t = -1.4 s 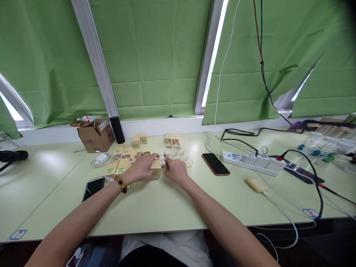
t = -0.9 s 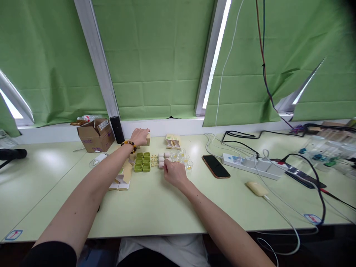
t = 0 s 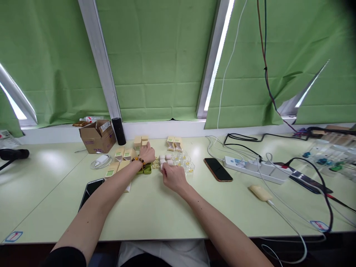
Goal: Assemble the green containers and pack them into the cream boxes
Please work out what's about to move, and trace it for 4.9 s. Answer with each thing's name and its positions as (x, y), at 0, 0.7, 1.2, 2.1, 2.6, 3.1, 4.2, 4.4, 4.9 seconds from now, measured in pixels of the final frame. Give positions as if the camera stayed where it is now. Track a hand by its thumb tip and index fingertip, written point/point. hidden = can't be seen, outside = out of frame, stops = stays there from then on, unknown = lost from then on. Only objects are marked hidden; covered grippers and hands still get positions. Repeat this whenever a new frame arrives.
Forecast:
green square container base: (147, 171) (147, 171) (147, 171) (147, 171) (148, 169) (155, 167) (155, 165) (153, 165) (154, 168)
left hand: (153, 156)/(152, 153) (154, 154)/(152, 148) (157, 150)/(155, 145) (145, 172)/(143, 174) (144, 172)/(144, 176) (150, 173)/(151, 176) (153, 170)/(153, 161) (153, 168)/(149, 160) (156, 171)/(155, 171)
right hand: (165, 171)/(164, 171) (163, 171)/(164, 171) (162, 172)/(162, 173) (156, 187)/(159, 187) (156, 183)/(157, 183) (157, 172)/(156, 162) (159, 169)/(155, 178) (157, 172)/(158, 177) (159, 171)/(157, 173)

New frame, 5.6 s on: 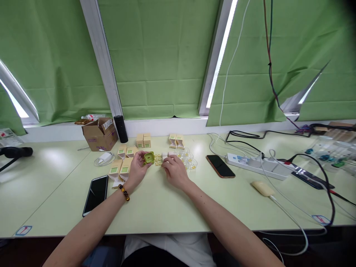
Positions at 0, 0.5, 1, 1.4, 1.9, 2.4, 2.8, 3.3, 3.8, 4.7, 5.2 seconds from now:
green square container base: (149, 158) (150, 159) (150, 158) (150, 158) (153, 160) (156, 163) (157, 168) (157, 169) (157, 165) (157, 166) (160, 163)
small pale yellow plastic part: (160, 163) (159, 163) (161, 159) (163, 157) (165, 157) (161, 162) (160, 166) hidden hidden hidden hidden
left hand: (152, 162)/(145, 154) (153, 163)/(147, 155) (153, 163)/(147, 154) (153, 163)/(147, 154) (154, 165)/(151, 155) (153, 166)/(158, 157) (155, 169)/(158, 161) (156, 171)/(160, 163) (153, 166)/(157, 158) (158, 168)/(159, 165) (156, 166)/(156, 163)
right hand: (166, 167)/(162, 168) (164, 171)/(160, 170) (168, 167)/(158, 162) (166, 160)/(166, 156) (170, 155)/(168, 155) (163, 165)/(162, 163) (162, 167)/(159, 168) (162, 167)/(158, 170) (163, 169)/(158, 164) (159, 170)/(158, 160) (160, 169)/(161, 158)

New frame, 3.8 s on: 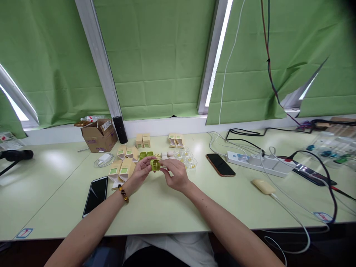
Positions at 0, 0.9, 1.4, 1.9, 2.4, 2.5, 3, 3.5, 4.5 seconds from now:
left hand: (152, 166)/(156, 158) (157, 168)/(158, 165) (155, 166)/(155, 163) (155, 169)/(154, 154) (156, 168)/(155, 157) stops

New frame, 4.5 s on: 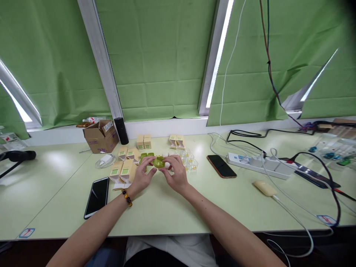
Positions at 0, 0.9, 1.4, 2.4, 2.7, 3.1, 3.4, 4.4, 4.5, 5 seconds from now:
green square container base: (159, 162) (160, 167) (152, 158) (150, 157) (153, 159) (155, 161) (155, 162) stops
white rounded insert: hidden hidden (174, 167) (167, 157) (170, 154) (164, 161) (163, 162) (162, 164) (160, 164) (159, 167)
left hand: (156, 167)/(156, 158) (162, 173)/(161, 160) (153, 162)/(152, 155) (151, 161)/(148, 153) (155, 165)/(151, 155) (157, 168)/(153, 157) (159, 169)/(154, 157) (161, 171)/(158, 159) (161, 169)/(157, 159) (159, 166)/(162, 160)
right hand: (160, 167)/(161, 162) (165, 158)/(166, 169) (180, 152)/(178, 153) (168, 160)/(168, 154) (176, 152)/(170, 158) (164, 162)/(164, 159) (162, 163)/(162, 162) (160, 163)/(160, 166) (159, 164)/(159, 167) (160, 169)/(158, 162)

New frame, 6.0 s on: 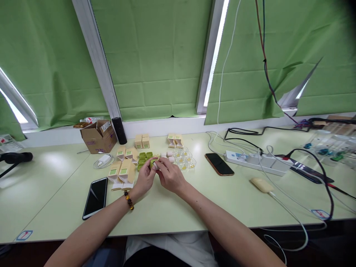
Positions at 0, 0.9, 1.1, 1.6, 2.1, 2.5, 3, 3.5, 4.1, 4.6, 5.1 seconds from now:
green square container base: (153, 164) (153, 164) (153, 164) (153, 164) (157, 160) (159, 165) (150, 159) (148, 161) stops
white rounded insert: (156, 166) (154, 166) (154, 166) (156, 164) (162, 158) (156, 160) (149, 163) (151, 160) (150, 160) stops
clear cap with yellow label: hidden hidden hidden hidden hidden hidden (182, 167) (183, 167) (165, 162) (166, 157) (174, 162)
left hand: (157, 164)/(158, 158) (156, 165)/(157, 160) (155, 165)/(157, 161) (151, 161)/(155, 161) (153, 164)/(155, 157) (158, 171)/(159, 159) (151, 161)/(150, 159) (147, 158)/(148, 159) (145, 157)/(148, 159) stops
right hand: (159, 169)/(153, 162) (158, 169)/(153, 159) (158, 169)/(154, 160) (158, 169)/(157, 159) (161, 161)/(160, 161) (163, 158)/(162, 169) (179, 145)/(178, 153) (191, 164)/(186, 165) (167, 161)/(170, 164) (173, 154)/(170, 158) (176, 154)/(171, 156)

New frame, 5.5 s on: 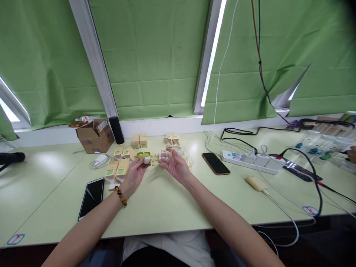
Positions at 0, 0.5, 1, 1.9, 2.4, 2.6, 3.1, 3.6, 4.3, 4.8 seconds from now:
green square container base: (145, 161) (146, 160) (150, 160) (153, 160) stops
white rounded insert: (147, 160) (149, 160) (153, 163) stops
clear cap with yellow label: (164, 156) (160, 161) (160, 165) (160, 166) (159, 168) (158, 165) stops
left hand: (143, 158)/(143, 160) (146, 160)/(146, 158) (152, 163)/(150, 158) (154, 165)/(152, 160) (155, 166)/(153, 161) (155, 166)/(154, 158) (152, 162)/(148, 157) (152, 164)/(150, 158) stops
right hand: (173, 149)/(168, 150) (156, 165)/(160, 155) (153, 169)/(160, 159) (153, 169)/(161, 160) (153, 172)/(159, 160) (154, 170)/(160, 159) stops

